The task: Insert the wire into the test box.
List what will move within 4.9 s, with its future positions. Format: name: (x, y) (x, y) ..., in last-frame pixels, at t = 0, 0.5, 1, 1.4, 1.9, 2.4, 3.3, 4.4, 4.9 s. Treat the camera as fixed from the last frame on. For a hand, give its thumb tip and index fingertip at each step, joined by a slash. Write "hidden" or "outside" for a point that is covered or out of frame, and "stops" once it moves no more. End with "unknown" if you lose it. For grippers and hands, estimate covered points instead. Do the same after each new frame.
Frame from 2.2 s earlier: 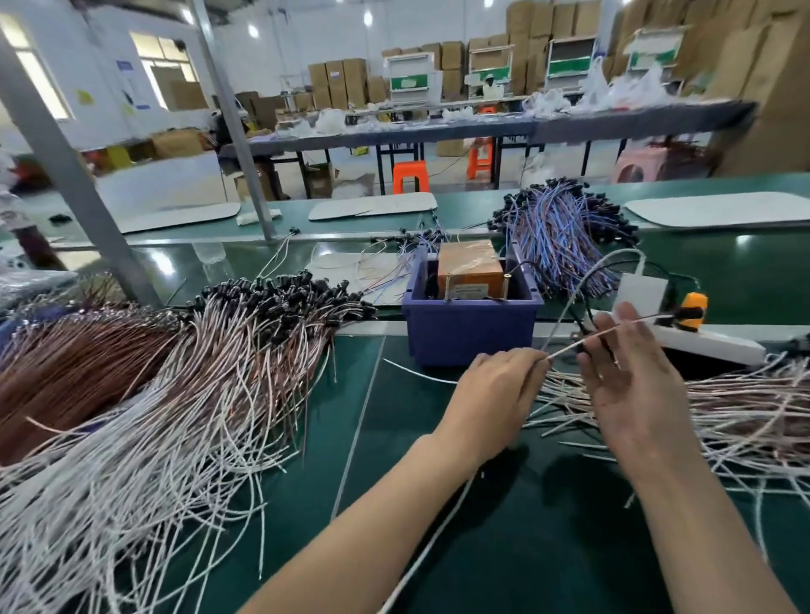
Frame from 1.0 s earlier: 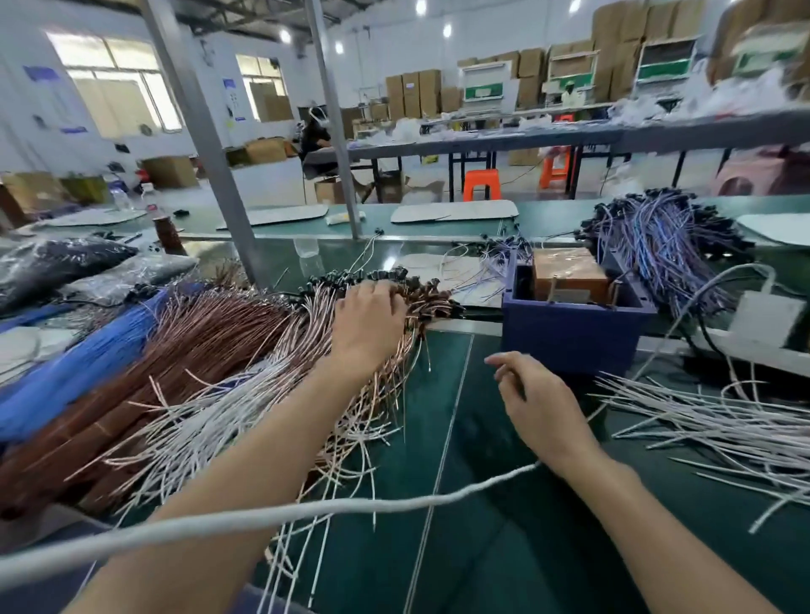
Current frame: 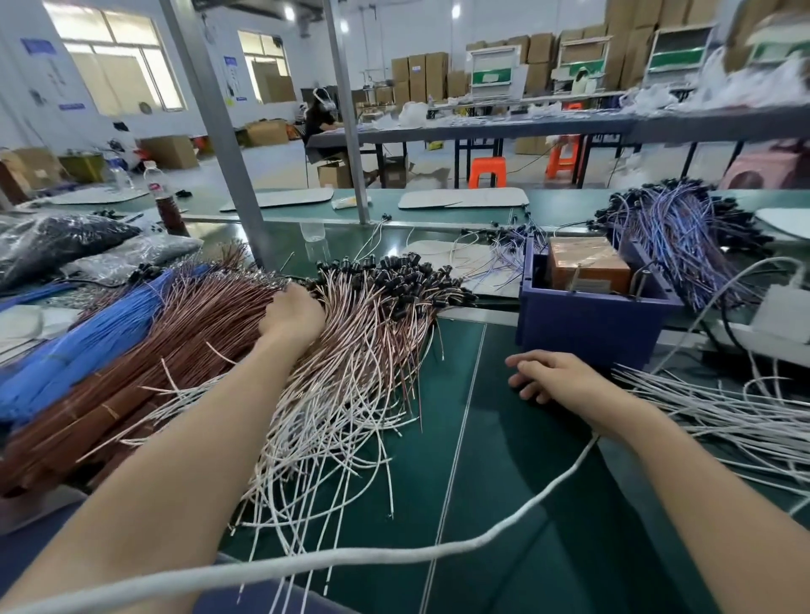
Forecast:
white and brown wire with black bulb socket: hidden hidden hidden hidden hidden hidden (299, 294) (463, 364) (657, 322)
left hand: (303, 303)/(297, 307) (306, 318)/(297, 330) (321, 276)/(315, 275) (336, 283)/(324, 287) (314, 270)/(304, 296) (330, 275)/(321, 286) (302, 265)/(289, 277) (520, 259)/(508, 265) outside
right hand: (523, 364)/(507, 365) (525, 363)/(507, 364) (524, 362)/(508, 362) (524, 364)/(508, 364) (526, 365)/(508, 365) (527, 365)/(510, 365) (530, 364)/(512, 365) (536, 370)/(521, 394) unknown

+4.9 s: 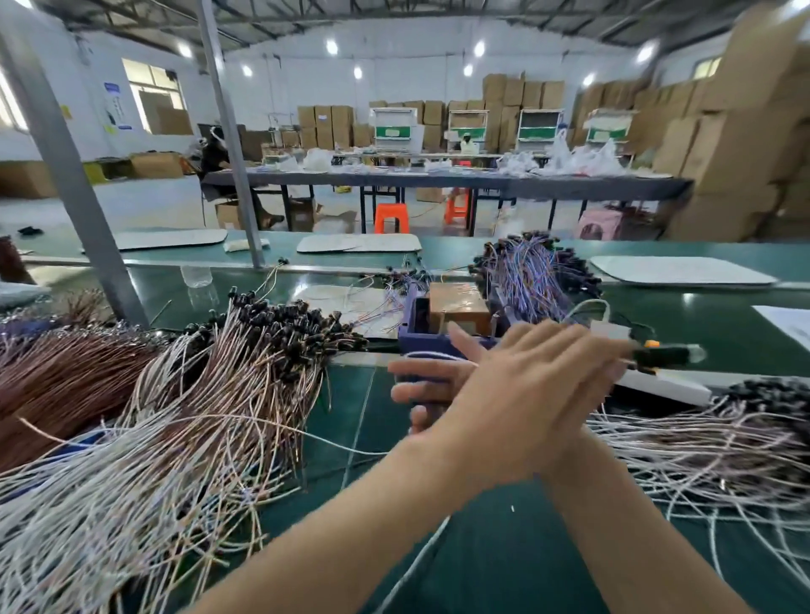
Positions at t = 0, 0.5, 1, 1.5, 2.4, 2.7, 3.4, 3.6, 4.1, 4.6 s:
white and brown wire with black bulb socket: (487, 365) (441, 413) (452, 462) (460, 384) (450, 440) (442, 458) (464, 461) (462, 460) (462, 458) (455, 443)
left hand: (599, 357)/(609, 336) (389, 351)/(416, 352) (453, 382)/(472, 391) (427, 363)/(455, 365) (354, 353)/(358, 333) (355, 354)/(368, 346) (380, 367)/(395, 366) (382, 366)/(396, 369) (385, 374)/(398, 382) (397, 370)/(406, 374)

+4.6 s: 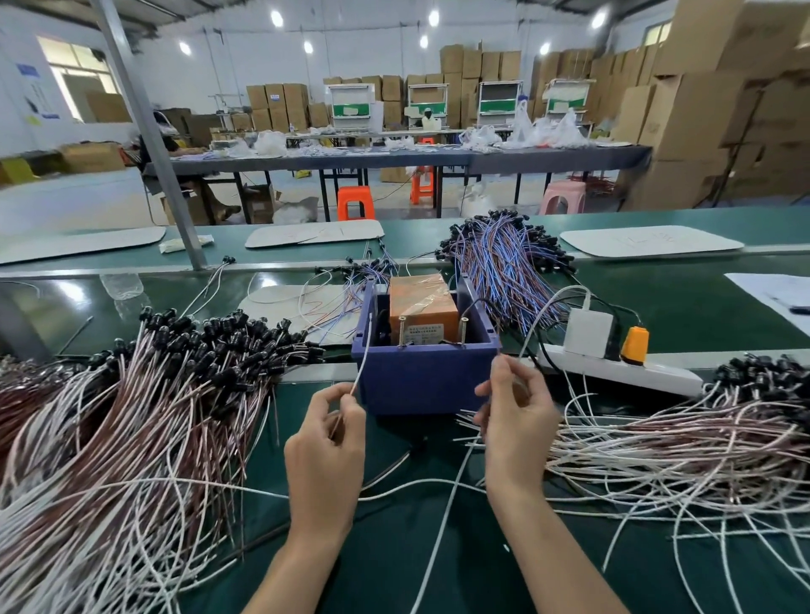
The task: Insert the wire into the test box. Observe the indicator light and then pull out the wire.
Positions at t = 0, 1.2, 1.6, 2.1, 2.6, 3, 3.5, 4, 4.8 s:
white and brown wire with black bulb socket: (428, 481) (429, 481) (429, 478) (428, 478) (429, 478) (429, 478) (427, 483) (425, 484) (460, 479)
left hand: (351, 397)/(362, 401) (368, 401)/(371, 416) (372, 401)/(372, 413) (375, 403)/(376, 417) (381, 406)/(381, 416) (381, 406)/(381, 416) (309, 396)/(325, 404) (396, 443)/(406, 408) (454, 486)/(452, 486)
right hand: (500, 360)/(494, 361) (476, 370)/(469, 367) (476, 366)/(466, 363) (471, 364)/(464, 364) (470, 364)/(462, 361) (469, 366)/(462, 361) (468, 398)/(457, 379) (441, 482)/(427, 449) (476, 491)/(454, 465)

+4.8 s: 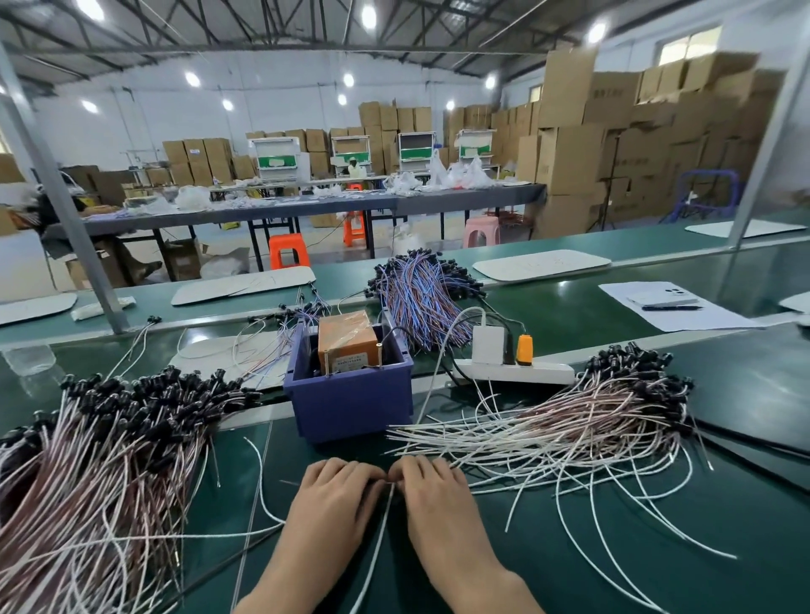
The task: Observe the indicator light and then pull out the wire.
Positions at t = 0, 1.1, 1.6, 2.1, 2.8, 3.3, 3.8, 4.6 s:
white and brown wire with black bulb socket: (389, 481) (483, 402) hidden hidden hidden hidden hidden hidden
white and brown wire with black bulb socket: (266, 530) (266, 530) (299, 506) (352, 457) (382, 429) (442, 460) (436, 458) (261, 497)
left hand: (382, 486)/(383, 489) (477, 404)/(476, 402) (303, 499)/(295, 497) (363, 456)/(361, 454) (221, 412)/(227, 401) (368, 475)/(376, 475) (415, 488)/(418, 491) (236, 438)/(248, 455)
right hand: (404, 490)/(384, 471) (494, 398)/(477, 380) (372, 464)/(352, 444) (416, 387)/(426, 430) (544, 383)/(544, 405) (540, 395)/(544, 415) (533, 394)/(530, 401) (282, 472)/(300, 462)

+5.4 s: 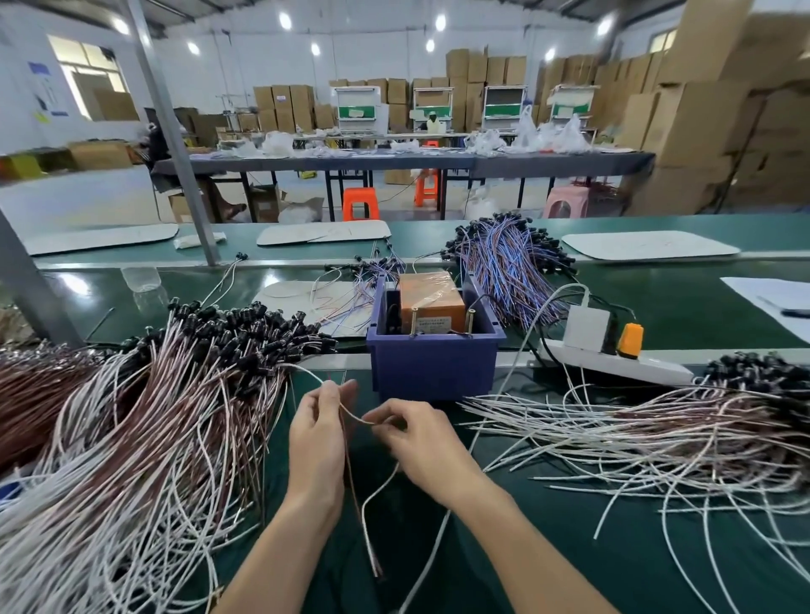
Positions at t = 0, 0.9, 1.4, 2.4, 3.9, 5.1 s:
white and brown wire with black bulb socket: (367, 423) (409, 383) (442, 463) (446, 427) (450, 438) (442, 411)
left hand: (328, 383)/(350, 387) (307, 363)/(330, 371) (423, 386)/(419, 406) (298, 273)/(233, 238) (445, 446)/(456, 457) (394, 355)/(399, 348)
right hand: (375, 420)/(360, 417) (506, 383)/(469, 377) (487, 389)/(474, 369) (487, 353)/(467, 361) (448, 397)/(437, 404) (482, 353)/(475, 355)

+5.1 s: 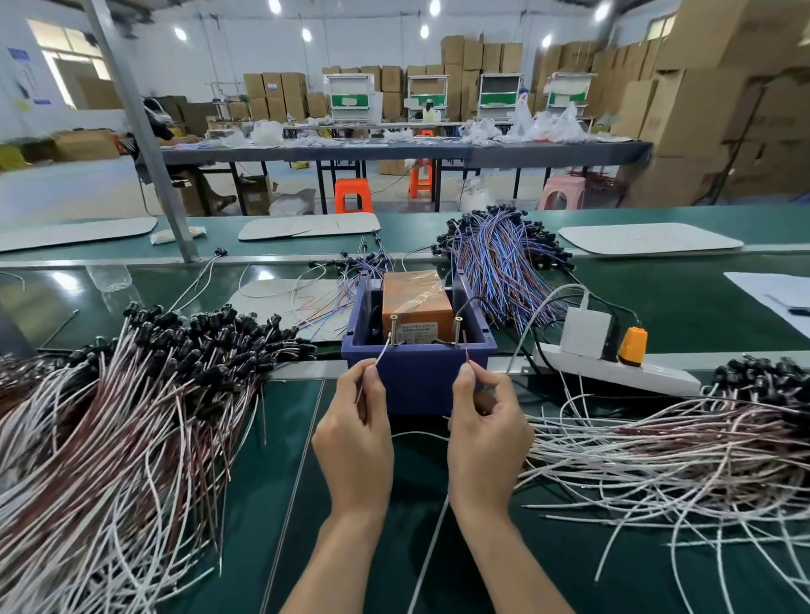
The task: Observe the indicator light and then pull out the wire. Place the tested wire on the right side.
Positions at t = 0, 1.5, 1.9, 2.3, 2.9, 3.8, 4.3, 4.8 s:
white and brown wire with black bulb socket: (424, 434) (423, 436) (424, 436) (424, 436) (423, 438) (481, 451) (600, 458) (732, 440)
left hand: (368, 371)/(376, 362) (373, 374)/(380, 363) (376, 373)/(386, 364) (376, 375)/(386, 365) (378, 374)/(386, 363) (392, 402)/(382, 365) (682, 467)/(681, 419) (703, 443)/(685, 433)
right hand: (469, 368)/(461, 369) (460, 350)/(453, 360) (459, 352)/(454, 360) (460, 348)/(457, 359) (456, 350)/(459, 360) (533, 405)/(514, 391) (718, 354)/(711, 329) outside

